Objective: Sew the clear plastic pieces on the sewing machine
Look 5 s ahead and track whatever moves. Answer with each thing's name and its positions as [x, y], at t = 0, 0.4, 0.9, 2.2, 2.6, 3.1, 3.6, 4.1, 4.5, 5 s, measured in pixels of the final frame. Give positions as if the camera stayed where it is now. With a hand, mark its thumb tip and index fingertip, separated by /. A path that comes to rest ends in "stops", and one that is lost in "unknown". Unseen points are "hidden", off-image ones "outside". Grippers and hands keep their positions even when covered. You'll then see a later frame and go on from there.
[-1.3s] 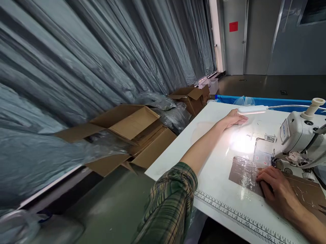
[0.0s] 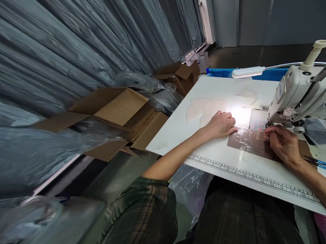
stack of pale pink translucent pieces: [205, 109] [205, 109] [205, 109] [205, 109] [207, 112] [185, 95] [204, 120] [226, 149] [227, 148] [208, 116]
left hand: [237, 127]/[232, 126] [237, 126]/[234, 129] [238, 130]/[234, 129] [231, 123]/[228, 121] [202, 103]/[192, 101] [191, 84]/[187, 86] unknown
right hand: [272, 132]/[263, 133] [254, 133]/[246, 123] [250, 135]/[244, 124] [247, 133]/[249, 128] [231, 148]/[227, 143] [220, 147]/[216, 139] unknown

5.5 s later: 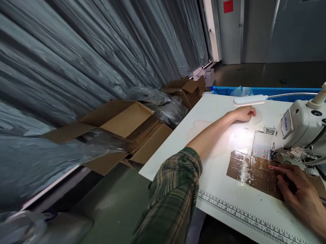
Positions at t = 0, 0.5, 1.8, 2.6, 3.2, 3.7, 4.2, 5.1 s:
clear plastic piece: hidden hidden hidden [215, 139] [166, 122] [208, 191] [262, 182] [272, 177]
left hand: [248, 118]/[255, 117] [251, 116]/[249, 118] [219, 141]/[211, 144] [216, 140]/[215, 137] [162, 113]/[162, 113] [214, 172]/[218, 165] [266, 168]/[262, 157] [257, 148]/[249, 150]
right hand: [279, 176]/[271, 170] [276, 177]/[269, 173] [276, 184]/[272, 176] [263, 179]/[255, 168] [222, 152]/[220, 141] [225, 210]/[221, 155] [274, 196]/[270, 184] [287, 165]/[284, 171]

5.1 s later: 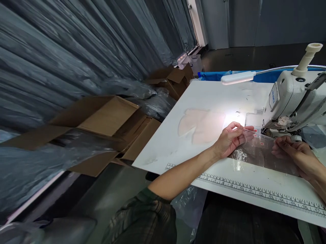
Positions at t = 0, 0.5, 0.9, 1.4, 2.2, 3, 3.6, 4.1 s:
clear plastic piece: [262, 150] [267, 189] [268, 154] [252, 152] [253, 148] [253, 149] stops
left hand: [248, 126]/[240, 130] [250, 160]/[242, 160] [250, 143]/[250, 138] [252, 144]/[249, 137] [246, 141]/[244, 134] [247, 142]/[244, 136] [258, 147]/[253, 147] [259, 141]/[261, 132]
right hand: [275, 138]/[273, 145] [292, 195]/[283, 187] [276, 150]/[285, 150] [254, 149]/[253, 142] [267, 151]/[258, 144] [271, 159]/[258, 154] [269, 159]/[258, 154] [267, 152]/[259, 145]

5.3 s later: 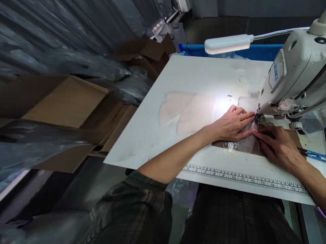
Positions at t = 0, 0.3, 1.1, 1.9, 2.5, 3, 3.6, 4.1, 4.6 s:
clear plastic piece: [243, 140] [245, 142] [245, 136] [245, 117] [243, 116] [243, 108] [240, 104] [241, 103] [243, 83]
left hand: [252, 131]/[255, 119] [254, 131]/[253, 120] [250, 139]/[250, 132] [246, 139]/[244, 141] [247, 139]/[247, 134] [250, 136]/[250, 127] [251, 134]/[250, 123] [250, 125]/[254, 110] [255, 81]/[246, 94]
right hand: [261, 140]/[253, 133] [261, 141]/[252, 134] [261, 139]/[253, 130] [261, 137]/[253, 128] [261, 138]/[254, 129] [260, 137]/[254, 126] [274, 120]/[270, 126] [270, 134]/[265, 125] [267, 135]/[262, 125]

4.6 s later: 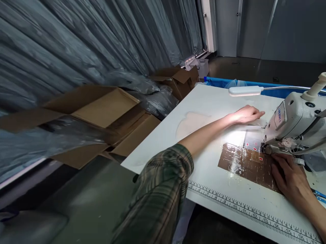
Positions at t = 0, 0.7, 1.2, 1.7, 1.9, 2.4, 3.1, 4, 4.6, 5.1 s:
clear plastic piece: [252, 115] [251, 108] stops
clear plastic piece: hidden hidden hidden hidden hidden [215, 136] [222, 148] [252, 172] [255, 167] [258, 172]
left hand: [263, 113]/[254, 123] [240, 113]/[242, 112] [239, 118]/[243, 120] [222, 120]/[219, 121] [217, 139]/[209, 137] [211, 136]/[205, 141] [226, 153]/[222, 159] [252, 171]/[245, 167] [250, 148]/[240, 146] [250, 147]/[241, 149]
right hand: [273, 164]/[269, 154] [272, 164]/[268, 154] [272, 164]/[269, 155] [274, 166]/[270, 156] [274, 168]/[270, 157] [273, 166]/[270, 156] [273, 165]/[268, 156] [258, 183]/[254, 155] [270, 155]/[272, 165] [273, 167]/[272, 170]

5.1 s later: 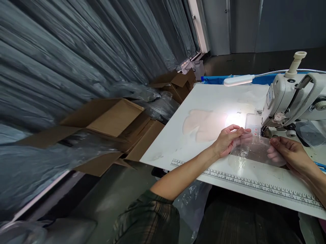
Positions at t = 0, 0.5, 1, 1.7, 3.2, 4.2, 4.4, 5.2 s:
clear plastic piece: [257, 149] [273, 154] [266, 150] [250, 148] [248, 145] [247, 145] [247, 147] [251, 149]
left hand: [248, 129]/[240, 133] [251, 147]/[249, 141] [255, 141]/[253, 141] [244, 147]/[244, 134] [243, 137]/[241, 128] [254, 123]/[256, 125] [256, 131]/[257, 133] [260, 140]/[260, 132]

